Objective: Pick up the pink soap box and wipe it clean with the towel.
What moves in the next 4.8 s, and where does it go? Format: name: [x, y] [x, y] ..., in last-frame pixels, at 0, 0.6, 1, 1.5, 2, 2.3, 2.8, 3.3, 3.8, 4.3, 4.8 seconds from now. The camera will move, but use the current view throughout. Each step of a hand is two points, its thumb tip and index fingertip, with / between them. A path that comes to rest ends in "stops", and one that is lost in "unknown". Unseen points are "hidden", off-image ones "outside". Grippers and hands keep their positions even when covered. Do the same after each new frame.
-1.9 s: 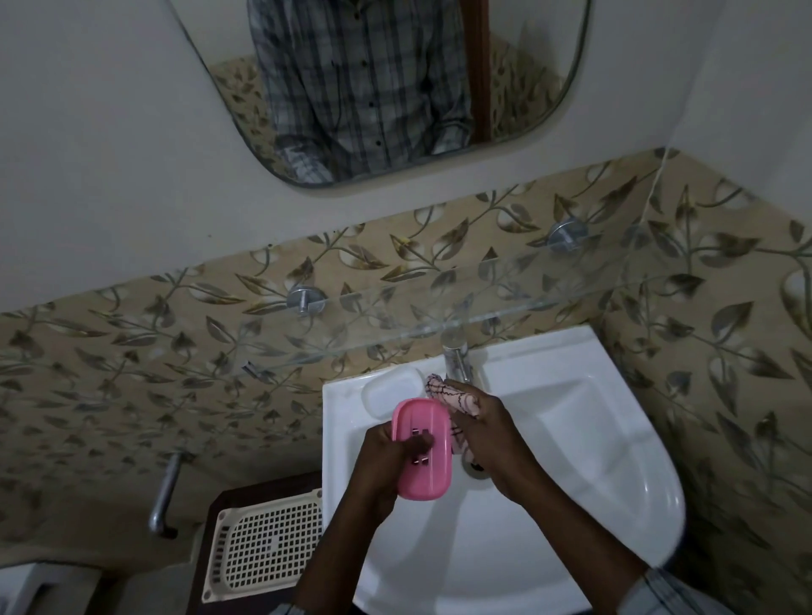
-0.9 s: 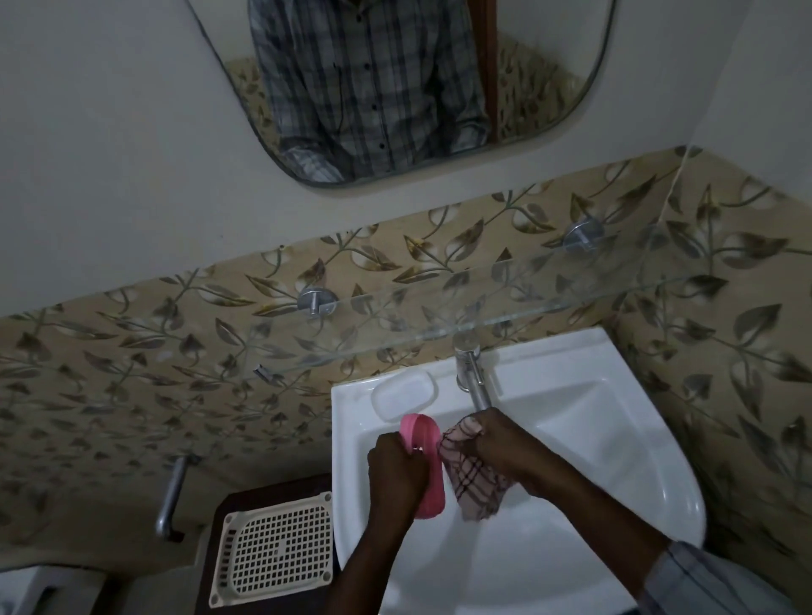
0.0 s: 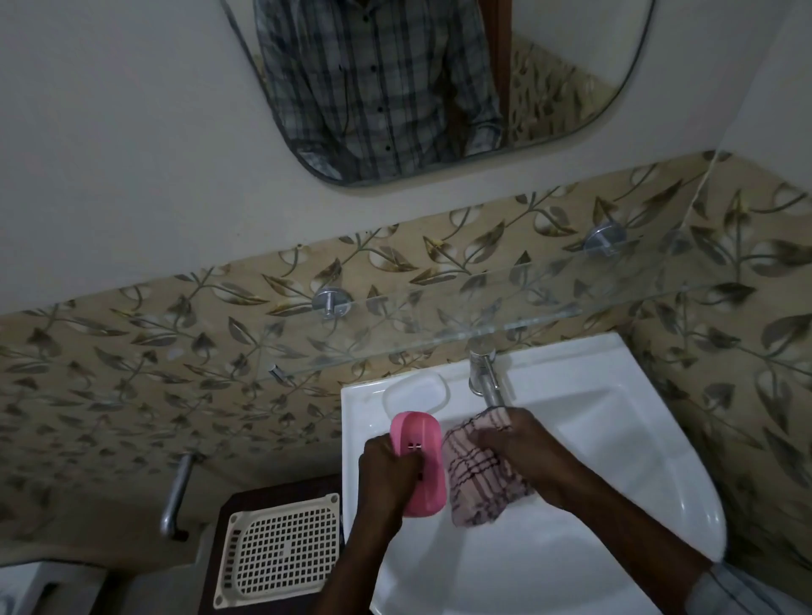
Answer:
pink soap box base: [420, 463] [430, 490] [433, 450] [409, 444] [421, 450] [439, 445] [432, 477] [419, 430] [439, 415] [426, 429] [438, 434]
pink checkered towel: [482, 469] [434, 411] [439, 419] [423, 411] [435, 412] [447, 403] [432, 405] [424, 409] [485, 405] [456, 435] [448, 405]
left hand: [417, 460]/[417, 466] [432, 451]/[442, 458] [450, 448]/[450, 450] [433, 452]/[438, 444] [432, 449]/[433, 435] [446, 440]/[447, 442] [430, 432]/[437, 439] [429, 418]/[441, 428] [427, 417]/[435, 417] [396, 390]/[442, 403] [409, 396]/[452, 399]
right hand: [474, 430]/[470, 432] [433, 447]/[414, 412] [437, 435]/[431, 401] [426, 429]/[413, 401] [444, 421]/[430, 402] [443, 410]/[435, 397] [425, 415]/[417, 399] [417, 445]/[422, 403] [480, 423]/[479, 389] [460, 453]/[451, 425] [450, 425]/[433, 401]

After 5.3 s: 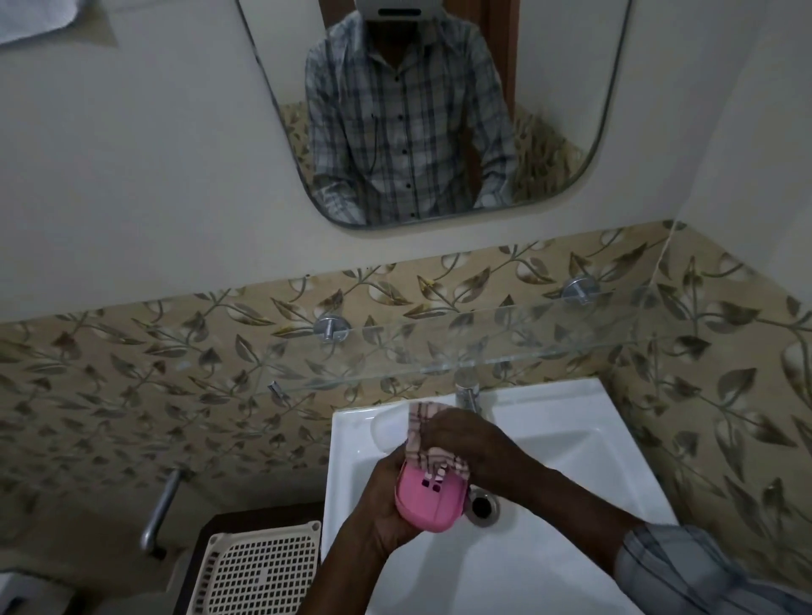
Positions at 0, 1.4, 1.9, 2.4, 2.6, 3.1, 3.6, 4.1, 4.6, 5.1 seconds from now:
pink soap box base: [431, 488] [424, 458] [423, 454] [434, 469] [420, 456] [439, 455] [434, 454] [424, 471] [429, 483] [455, 436]
pink checkered towel: [433, 444] [435, 467] [461, 452] [444, 429] [439, 490] [476, 444] [465, 467] [484, 466] [467, 474] [455, 453]
left hand: [415, 452]/[439, 456] [403, 427]/[442, 440] [397, 422]/[432, 428] [409, 431]/[445, 436] [400, 427]/[441, 444] [423, 423]/[443, 429] [426, 410]/[450, 434] [429, 424]/[465, 439] [438, 433]/[466, 444] [412, 430]/[451, 437]
right hand: [428, 457]/[417, 444] [445, 477]/[439, 457] [464, 428]/[464, 423] [449, 444]/[430, 421] [464, 490]/[431, 475] [476, 444]/[460, 436] [482, 466]/[464, 441] [481, 456]/[466, 439] [436, 487]/[447, 425] [480, 455]/[480, 428]

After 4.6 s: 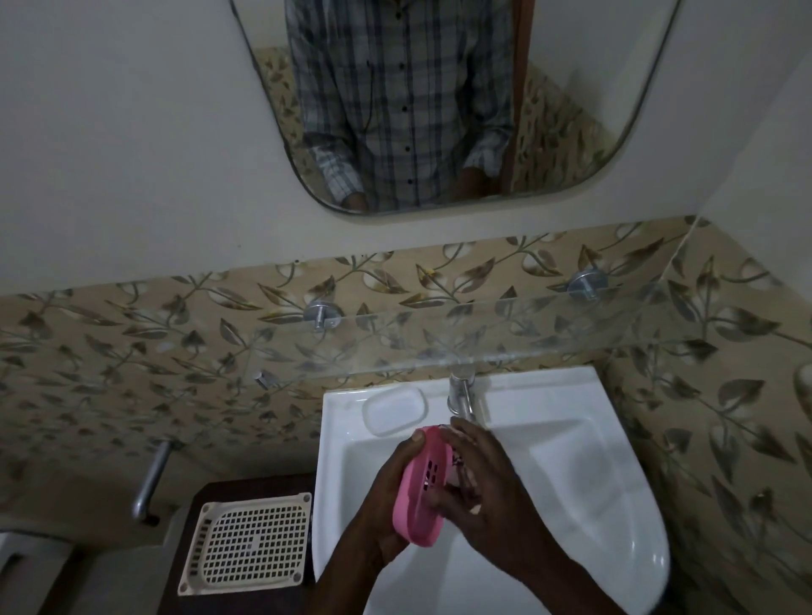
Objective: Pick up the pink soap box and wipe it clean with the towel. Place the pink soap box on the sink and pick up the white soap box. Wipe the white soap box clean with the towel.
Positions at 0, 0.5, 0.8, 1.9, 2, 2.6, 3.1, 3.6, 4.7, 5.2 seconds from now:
pink soap box base: [422, 484] [455, 438] [551, 397] [536, 412] stops
white soap box lid: [395, 410] [395, 410] [395, 410] [395, 410] [395, 410] [395, 410] [404, 434] hidden [432, 476] [418, 482]
pink checkered towel: [462, 478] [450, 454] [411, 472] [441, 468] [446, 467] [488, 503] [504, 513] [508, 506] [496, 490] [438, 526]
left hand: [434, 436]/[462, 445] [407, 432]/[446, 435] [411, 474]/[399, 490] [428, 486]/[445, 468] [434, 493]/[450, 481] [392, 448]/[349, 401] [397, 462]/[383, 400] [413, 492]/[453, 446] [441, 483]/[420, 421] [411, 438]/[446, 466]
right hand: [430, 493]/[443, 427] [477, 464]/[478, 435] [593, 393]/[580, 389] [455, 474]/[450, 474] [464, 474]/[461, 465] [486, 492]/[484, 470] [511, 510]/[493, 488] [509, 489]/[496, 481] [495, 485]/[491, 465] [444, 503]/[429, 502]

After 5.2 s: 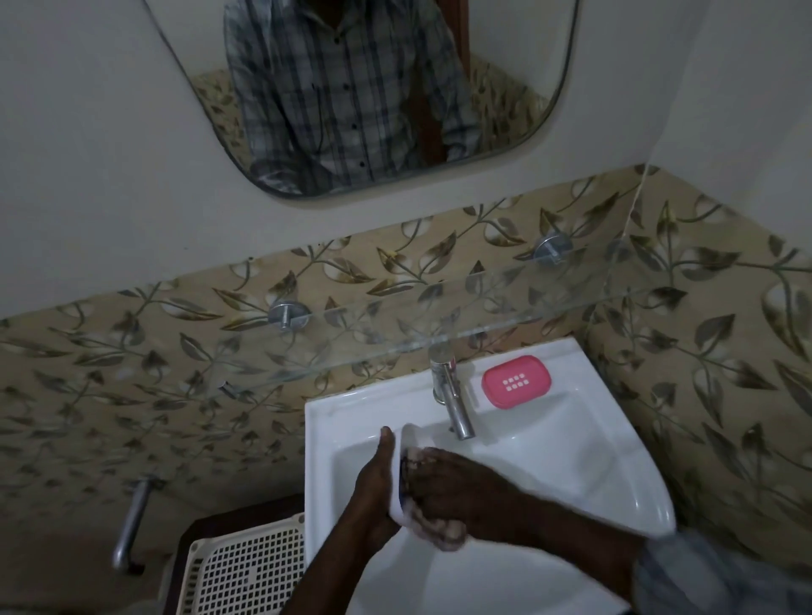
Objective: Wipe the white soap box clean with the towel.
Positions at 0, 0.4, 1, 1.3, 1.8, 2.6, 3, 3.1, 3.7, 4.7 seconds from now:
white soap box lid: [405, 472] [405, 472] [413, 468] [404, 462] [419, 452] [403, 442] [403, 452] [401, 454] [406, 467] [406, 467]
pink checkered towel: [434, 517] [424, 500] [425, 506] [431, 459] [426, 493] [410, 479] [437, 443] [473, 408] [422, 426] [412, 431]
left hand: [395, 430]/[436, 455] [400, 432]/[441, 460] [405, 432]/[435, 460] [407, 439]/[412, 428] [403, 403]/[444, 441] [381, 407]/[433, 433] [381, 422]/[424, 424] [376, 425]/[421, 433] [400, 447]/[403, 465] [400, 440]/[406, 447]
right hand: [436, 493]/[422, 493] [423, 516]/[404, 494] [436, 502]/[417, 499] [417, 438]/[406, 444] [442, 492]/[419, 467] [423, 478]/[398, 454] [439, 422]/[434, 406] [461, 399]/[464, 371] [426, 438]/[404, 404] [427, 432]/[413, 406]

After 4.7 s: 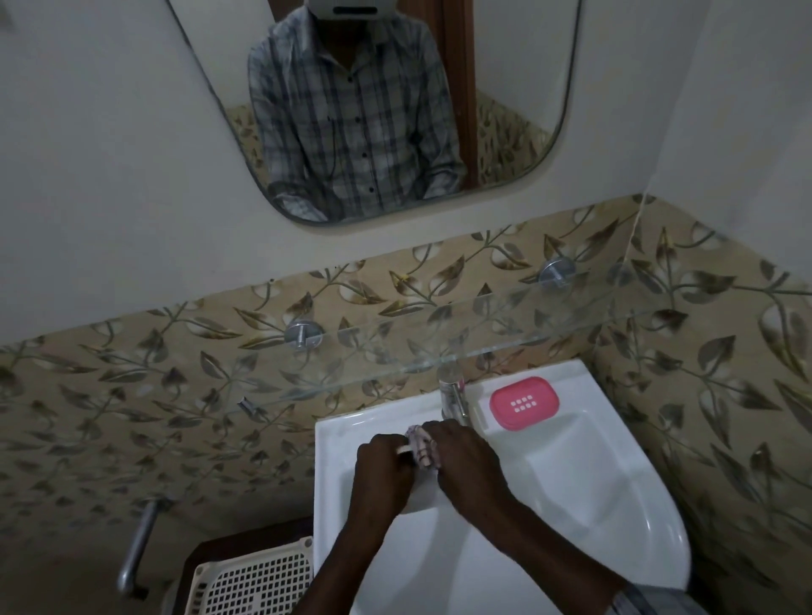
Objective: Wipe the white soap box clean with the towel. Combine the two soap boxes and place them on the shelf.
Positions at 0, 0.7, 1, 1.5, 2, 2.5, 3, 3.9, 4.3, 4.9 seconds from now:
pink soap box base: [524, 403] [524, 403] [524, 403] [524, 403] [524, 403] [524, 403] [524, 403] [524, 403] [530, 402] [480, 439]
white soap box lid: [417, 482] [421, 460] [424, 454] [408, 462] [417, 464] [399, 437] [339, 481] [407, 438] [394, 447] [442, 443]
pink checkered towel: [422, 448] [434, 419] [450, 430] [456, 490] [436, 377] [447, 460] [369, 447] [364, 427] stops
left hand: [410, 456]/[416, 464] [397, 444]/[408, 442] [408, 440]/[387, 414] [382, 442]/[375, 438] [419, 427]/[439, 428] [421, 430]/[382, 418] [317, 486]/[311, 478] [374, 427]/[401, 407] [371, 428]/[393, 414] [457, 418]/[451, 400]
right hand: [436, 449]/[423, 423] [442, 444]/[443, 437] [444, 442]/[448, 448] [422, 464]/[421, 461] [423, 395]/[405, 402] [444, 425]/[420, 446] [395, 444]/[394, 440] [490, 398]/[496, 398] [531, 416]/[539, 424] [464, 436]/[480, 426]

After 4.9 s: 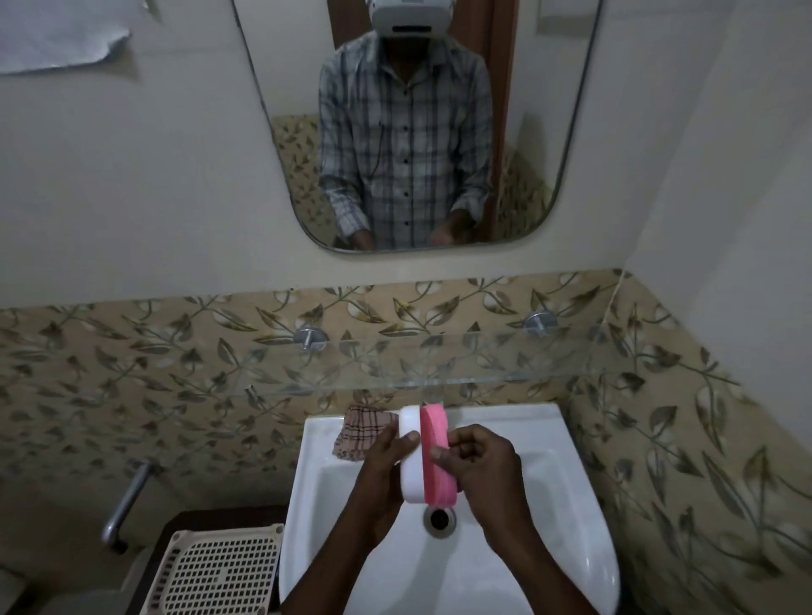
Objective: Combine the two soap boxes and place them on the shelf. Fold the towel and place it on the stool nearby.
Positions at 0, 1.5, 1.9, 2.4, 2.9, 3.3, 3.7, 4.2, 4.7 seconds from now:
pink soap box base: [438, 454] [444, 419] [446, 410] [423, 437] [426, 367] stops
white soap box lid: [411, 454] [429, 432] [431, 445] [422, 405] [421, 340] stops
left hand: [426, 435]/[426, 419] [439, 411]/[440, 401] [414, 434]/[415, 409] [397, 409]/[387, 406] [400, 340]/[391, 336] [400, 341]/[394, 338] [365, 350]/[362, 340] [344, 437]/[334, 449] [370, 421]/[375, 424]
right hand: [430, 451]/[444, 445] [446, 422]/[442, 400] [437, 421]/[431, 422] [464, 410]/[460, 398] [459, 341]/[457, 327] [459, 347]/[456, 337] [468, 349]/[468, 346] [390, 447]/[387, 434] [367, 454]/[372, 411]

